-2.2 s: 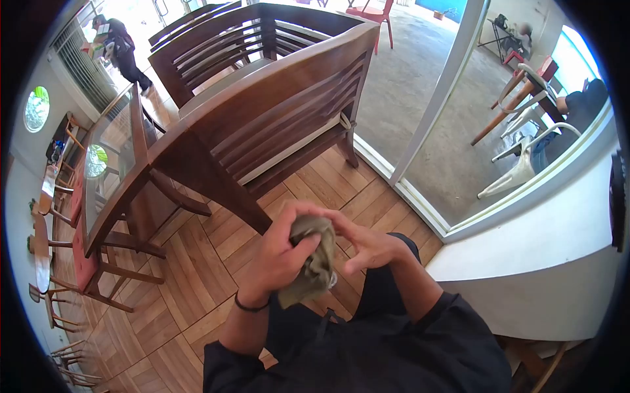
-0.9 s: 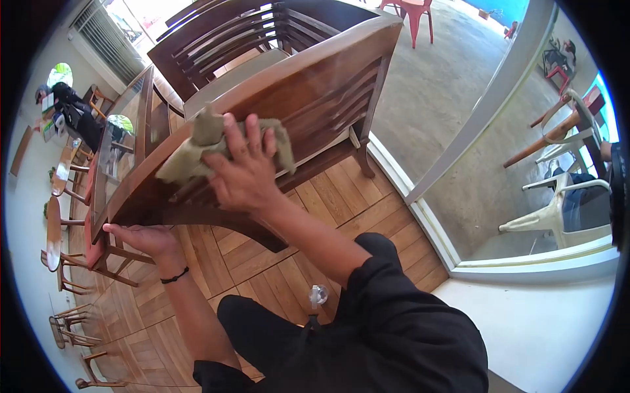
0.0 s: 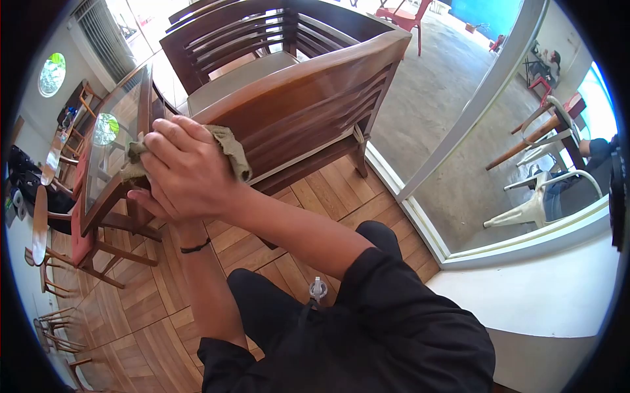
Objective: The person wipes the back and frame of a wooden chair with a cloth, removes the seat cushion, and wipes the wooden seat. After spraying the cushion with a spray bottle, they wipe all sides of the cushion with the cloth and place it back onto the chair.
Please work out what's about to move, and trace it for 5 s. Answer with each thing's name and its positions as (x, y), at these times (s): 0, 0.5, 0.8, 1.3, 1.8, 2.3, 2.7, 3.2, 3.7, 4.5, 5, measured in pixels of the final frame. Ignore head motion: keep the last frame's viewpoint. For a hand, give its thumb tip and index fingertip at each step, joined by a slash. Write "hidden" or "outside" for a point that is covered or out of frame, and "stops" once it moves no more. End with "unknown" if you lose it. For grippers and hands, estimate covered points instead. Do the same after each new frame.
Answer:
olive green cloth: (212, 149) (410, 41) (365, 80) (260, 131) (379, 80) (252, 167) (340, 104) (365, 108) (254, 177) (383, 99) (386, 182)
left hand: (135, 191)/(155, 152) (132, 199)/(136, 169) (125, 204)/(135, 162) (120, 205)/(147, 157) (126, 206)/(140, 163) (124, 208)/(147, 159) (126, 205)/(143, 159) (128, 200)/(141, 161) (128, 202)/(141, 162) (141, 191)/(136, 175) (138, 194)/(138, 169)
right hand: (155, 175)/(152, 154) (410, 44)/(411, 37) (342, 97)/(346, 83) (255, 143)/(256, 121) (363, 90)/(367, 80) (215, 192)/(211, 173) (339, 113)/(341, 103) (352, 113)/(355, 99) (222, 192)/(221, 178) (374, 107)/(378, 98) (394, 168)/(389, 148)

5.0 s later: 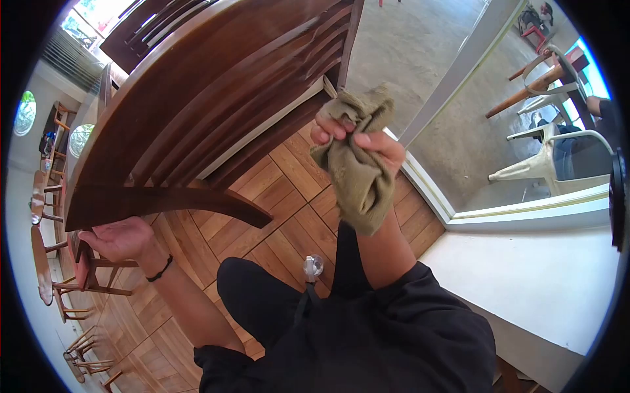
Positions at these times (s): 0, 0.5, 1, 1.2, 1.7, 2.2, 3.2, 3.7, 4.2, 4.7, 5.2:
olive green cloth: (356, 159) (367, 187) (365, 210) (368, 216) (372, 223) (363, 234) (370, 266) (370, 279) (367, 289) (365, 300) (359, 305)
left hand: (80, 233)/(76, 205) (80, 234)/(79, 203) (81, 235)/(77, 205) (81, 237)/(76, 205) (81, 232)/(74, 208) (129, 275)/(106, 241) (319, 340)/(295, 276) (322, 357)/(307, 292) (325, 364)/(313, 306) (316, 370)/(316, 311) (325, 375)/(333, 326)
right hand: (367, 136)/(356, 106) (380, 178)/(368, 143) (362, 210)/(365, 166) (361, 228)/(364, 173) (361, 242)/(362, 186) (332, 259)/(345, 194) (315, 293)/(347, 225) (309, 300)/(348, 246) (313, 308)/(340, 269) (303, 319)/(347, 286) (305, 329)/(363, 290)

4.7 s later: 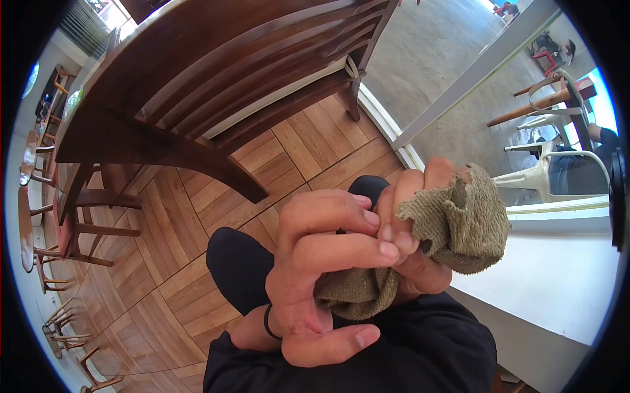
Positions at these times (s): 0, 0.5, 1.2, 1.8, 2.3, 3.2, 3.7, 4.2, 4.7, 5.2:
olive green cloth: (441, 231) (447, 228) (442, 213) (370, 188) (396, 39) (251, 84) (371, 32) (226, 115) (312, 88) (354, 49)
left hand: (366, 332)/(387, 248) (375, 338)/(402, 266) (374, 336)/(402, 260) (262, 259)/(248, 256) (254, 246)/(234, 237) (189, 218)/(158, 198) (161, 210)/(132, 193) (58, 141)/(38, 137) (64, 128)/(69, 115) (72, 129)/(67, 114)
right hand: (362, 264)/(424, 215) (381, 266)/(446, 213) (368, 259)/(437, 209) (384, 195)/(383, 187) (410, 26)/(417, 14) (207, 130)/(202, 106) (364, 33)/(372, 12) (205, 146)/(205, 124) (287, 83)/(291, 63) (339, 60)/(341, 48)

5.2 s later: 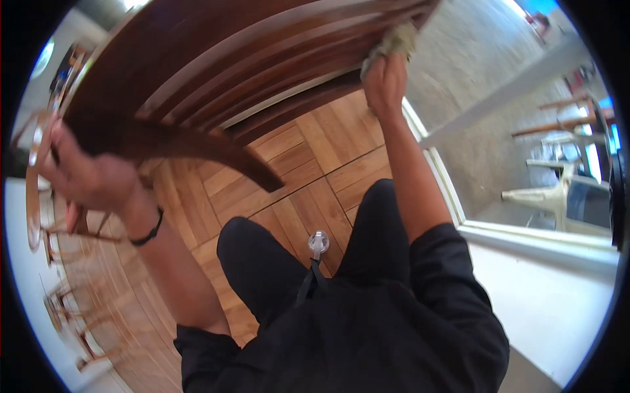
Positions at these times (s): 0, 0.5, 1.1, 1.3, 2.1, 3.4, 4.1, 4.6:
olive green cloth: (392, 45) (228, 133) (390, 80) (394, 56) (386, 154) (435, 65) (303, 108) (303, 268)
left hand: (65, 130)/(59, 114) (65, 137)/(65, 114) (56, 140)/(60, 121) (58, 131)/(61, 115) (397, 207)/(377, 158) (79, 34)/(79, 30) outside/(133, 34) unknown
right hand: (374, 55)/(377, 42) (211, 145)/(212, 133) (390, 53)/(391, 46) (381, 70)/(382, 58) (394, 166)/(376, 150) (395, 54)/(401, 43) (308, 115)/(314, 85) (312, 225)/(302, 215)

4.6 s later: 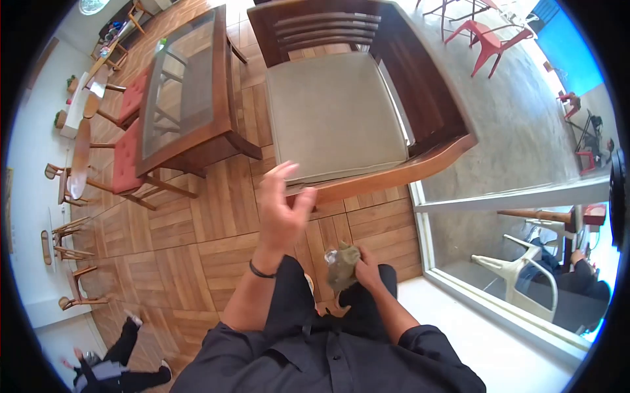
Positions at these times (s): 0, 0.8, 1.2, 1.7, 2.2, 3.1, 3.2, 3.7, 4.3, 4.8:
olive green cloth: (344, 269) (395, 160) (392, 161) (391, 155) (432, 151) (330, 120) (328, 116) (301, 130) (295, 101) (340, 145)
beige seat cushion: (333, 116) (320, 99) (296, 60) (167, 27) (169, 100) (195, 93) (196, 93) (190, 96) stops
left hand: (308, 189)/(292, 166) (282, 111)/(277, 132) (288, 72)/(284, 76) (107, 59)/(113, 53) (117, 107)/(123, 112) (204, 85)/(193, 80) stops
right hand: (352, 254)/(348, 249) (391, 151)/(397, 157) (390, 150)/(402, 155) (388, 158)/(400, 158) (462, 113)/(460, 114) (361, 109)/(375, 109) (332, 110)/(350, 106) (283, 128)/(300, 119) (272, 101)/(280, 89) (323, 85)/(317, 97)

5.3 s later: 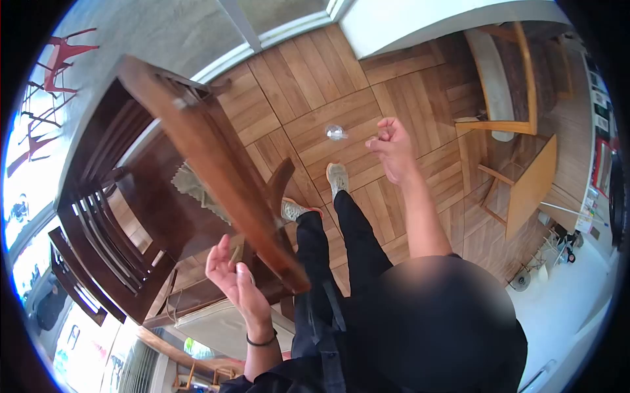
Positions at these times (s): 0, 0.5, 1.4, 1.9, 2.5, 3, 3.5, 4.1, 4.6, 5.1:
olive green cloth: (197, 189) (197, 189) (197, 189) (197, 189) (197, 189) (200, 241) (273, 304) (270, 308) (254, 304) (204, 318)
clear spray bottle: (336, 133) (336, 133) (293, 391) (183, 359) (222, 362) (197, 339) (189, 295) (237, 332) (213, 370) (204, 370)
left hand: (239, 266)/(214, 250) (296, 232)/(241, 229) outside/(242, 369) (185, 386)/(150, 341) (218, 213)/(206, 224) (210, 262)/(204, 258) (281, 310)/(281, 304) (282, 307)/(282, 301) (279, 314)/(273, 307) (233, 334)/(223, 327)
right hand: (367, 144)/(377, 127) (339, 143)/(338, 137) outside (158, 392)/(134, 371) (203, 377)/(192, 351) (186, 343)/(175, 333) (165, 295)/(165, 288) (220, 330)/(220, 319) (221, 380)/(211, 374) (206, 361)/(195, 343)

